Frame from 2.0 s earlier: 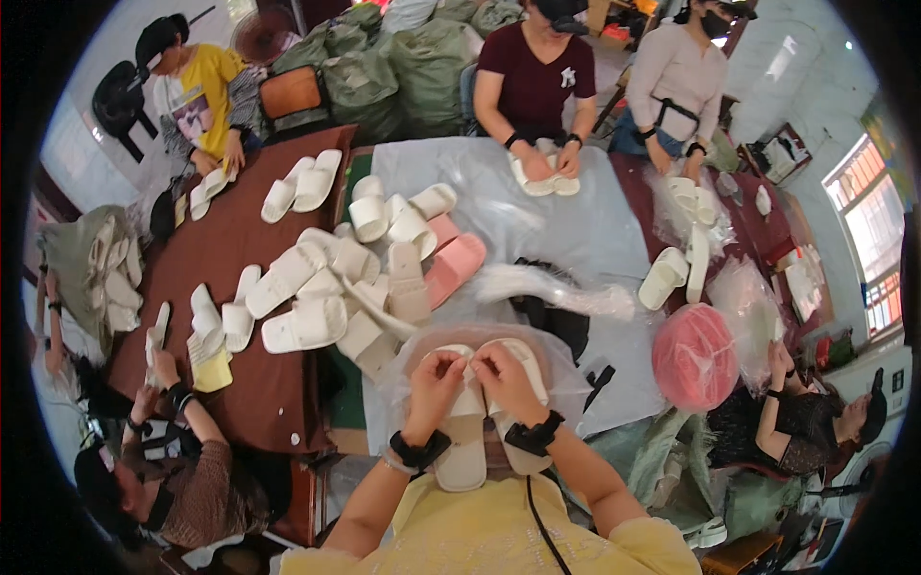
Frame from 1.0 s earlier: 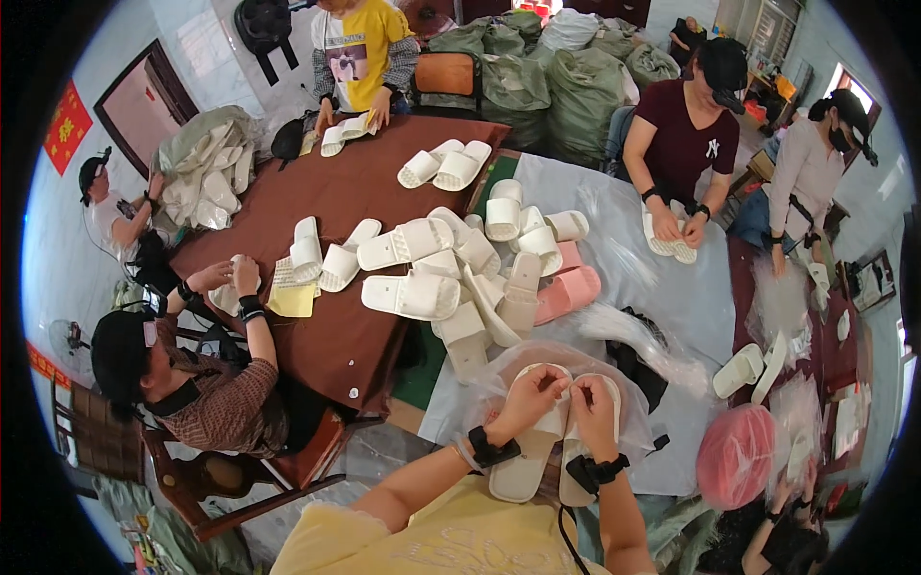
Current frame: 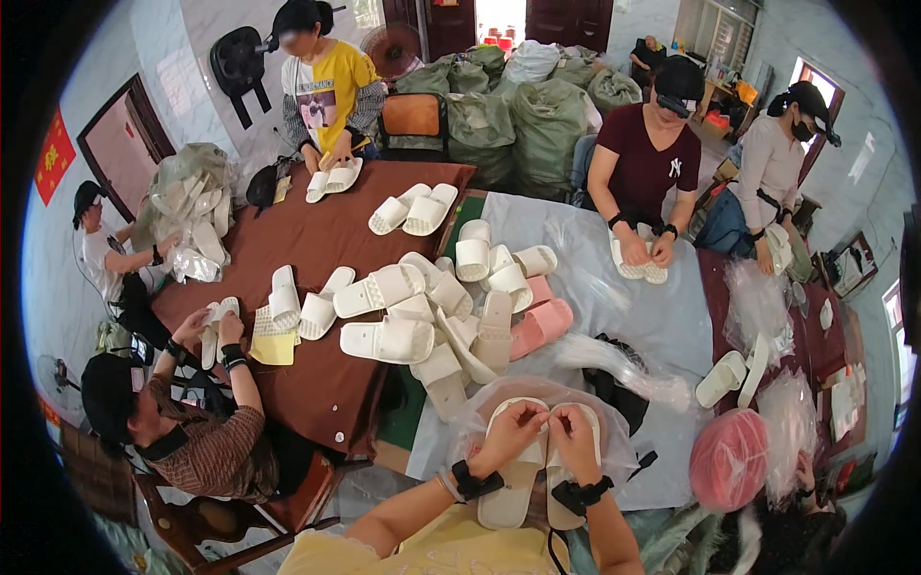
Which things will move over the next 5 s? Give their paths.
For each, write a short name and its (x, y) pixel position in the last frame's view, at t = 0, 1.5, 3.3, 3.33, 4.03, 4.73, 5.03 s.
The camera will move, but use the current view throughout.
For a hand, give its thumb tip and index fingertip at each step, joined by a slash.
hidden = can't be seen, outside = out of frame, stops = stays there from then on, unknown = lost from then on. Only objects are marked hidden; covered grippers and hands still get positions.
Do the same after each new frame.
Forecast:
white slide slipper: (512, 467) (510, 459) (737, 447) stops
white slide slipper: (573, 464) (554, 463) (758, 442) stops
left hand: (544, 415)/(546, 413) (471, 450)/(473, 425) outside/(407, 574) outside/(406, 574) outside (470, 538)/(467, 528) (471, 540)/(467, 531)
right hand: (553, 420)/(554, 419) (554, 451)/(578, 414) outside outside outside (585, 561)/(586, 555) (580, 562)/(583, 555)

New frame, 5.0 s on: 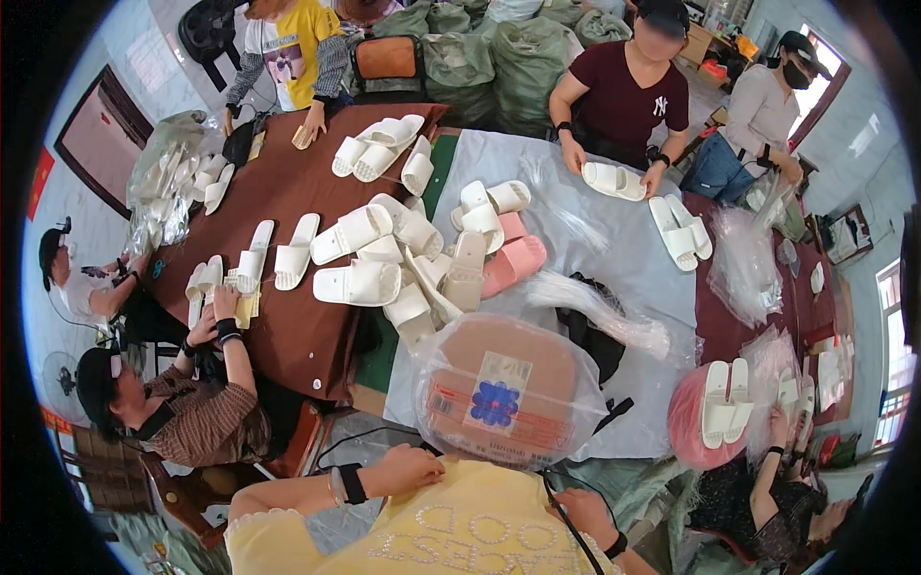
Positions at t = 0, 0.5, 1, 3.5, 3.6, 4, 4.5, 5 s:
white slide slipper: (351, 233) (351, 233) (351, 233) (338, 220) (338, 219) (451, 323) (473, 360) (469, 361)
white slide slipper: (355, 285) (355, 285) (355, 285) (356, 260) (355, 261) (467, 386) (522, 398) (521, 393)
left hand: (440, 484)/(438, 475) (440, 477)/(436, 469) (421, 483)/(414, 480) (331, 243)/(342, 239) (326, 244)/(339, 239) (416, 356)/(439, 350) (440, 376)/(439, 356) (467, 416)/(467, 386)
right hand: (549, 512)/(553, 503) (548, 502)/(550, 497) (560, 514)/(553, 515) (604, 404)/(600, 399) (603, 401)/(599, 395) (533, 412)/(534, 382) (545, 422)/(582, 384) (538, 400)/(552, 358)

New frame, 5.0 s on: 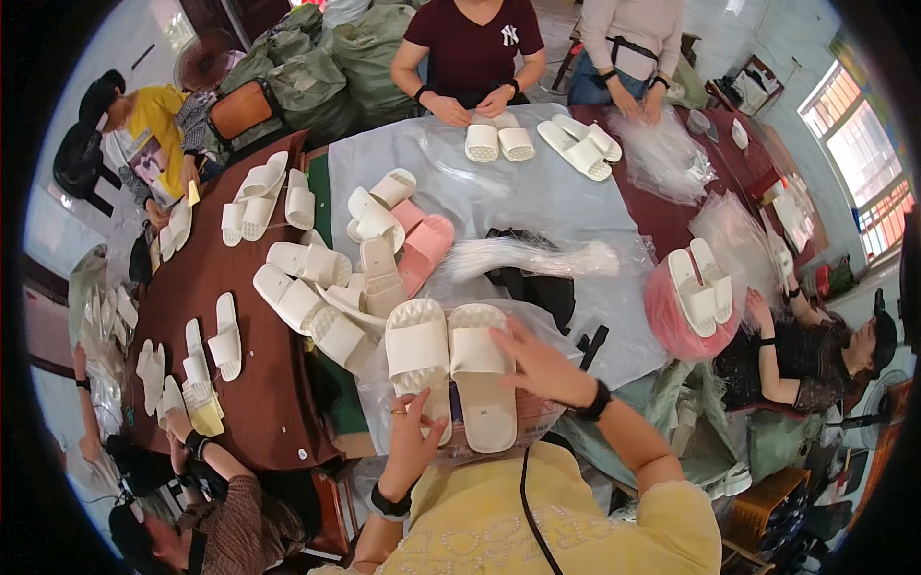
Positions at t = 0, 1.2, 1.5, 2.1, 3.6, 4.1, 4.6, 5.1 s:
thin clear plastic tie: hidden hidden (485, 274) (454, 244) (473, 323) (471, 359) (480, 380) (490, 400)
left hand: (443, 422)/(428, 393) (448, 426)/(436, 406) (447, 425)/(436, 405) (429, 415)/(423, 395) (466, 331)/(465, 312) (467, 345)/(479, 351) (410, 441)/(423, 452) (417, 426)/(424, 437)
right hand: (504, 375)/(497, 328) (540, 224)/(538, 227) (490, 283)/(492, 281) (459, 262)/(464, 265) (487, 326)/(486, 322) (528, 282)/(521, 279) (566, 271)/(547, 253) (683, 340)/(688, 337)

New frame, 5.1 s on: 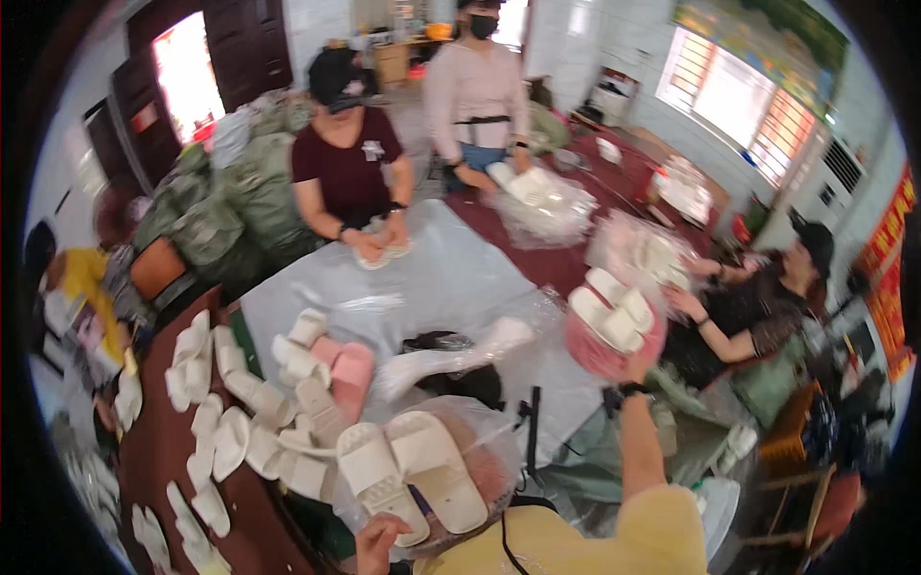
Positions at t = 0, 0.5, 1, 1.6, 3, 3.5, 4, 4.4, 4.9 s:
thin clear plastic tie: (448, 488) (464, 501) (456, 517) (443, 414) (436, 384) (357, 426) hidden hidden hidden
left hand: (394, 529)/(405, 536) (447, 516)/(457, 517) (452, 536)/(464, 534) (450, 527)/(457, 536) (389, 557)/(411, 542) (378, 518)/(381, 506) (385, 489)/(387, 483) (377, 481)/(378, 475) (367, 510)/(374, 503)
right hand: (619, 360)/(622, 356) (478, 466)/(473, 473) (460, 499)/(461, 504) (451, 410)/(449, 409) (439, 380)/(437, 376) (366, 422)/(361, 419) (374, 467)/(376, 465) (362, 467)/(359, 462) (365, 428)/(366, 423)

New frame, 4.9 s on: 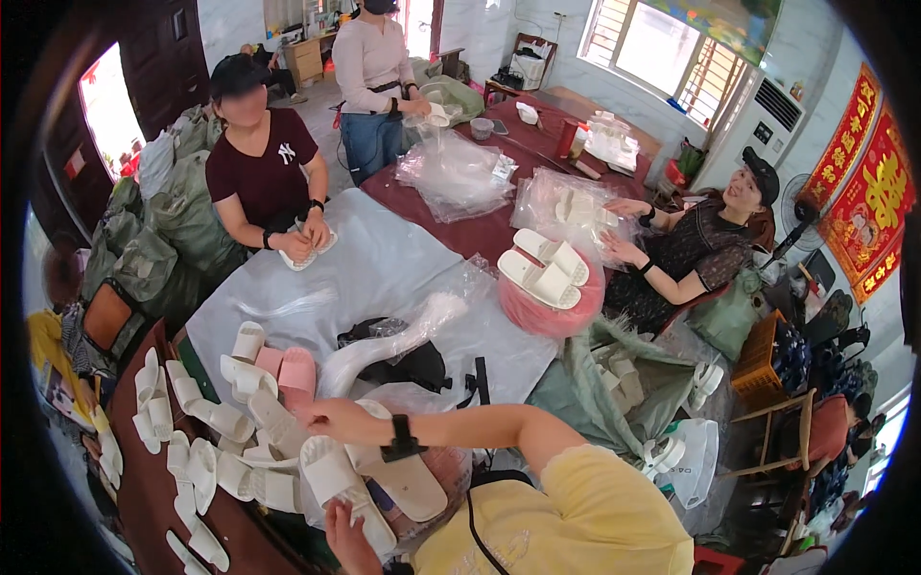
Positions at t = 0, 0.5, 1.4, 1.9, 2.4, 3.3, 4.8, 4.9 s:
white slide slipper: (345, 494) (367, 502) stops
thin clear plastic tie: hidden (331, 436) (338, 450) (337, 446) (343, 449) (330, 447) (341, 453) (341, 453)
left hand: (335, 513)/(341, 505) (346, 492)/(331, 471) (330, 457)/(333, 452) (325, 450)/(328, 440) (333, 453)/(343, 455) (328, 457)/(332, 453) (336, 462)/(341, 461) (335, 461)/(341, 461)
right hand: (311, 431)/(312, 425) (340, 437)/(333, 434) (351, 455)/(340, 449) (354, 446)/(351, 440) (353, 450)/(352, 445) (344, 454)/(342, 448) (353, 460)/(349, 453) (356, 456)/(353, 449)

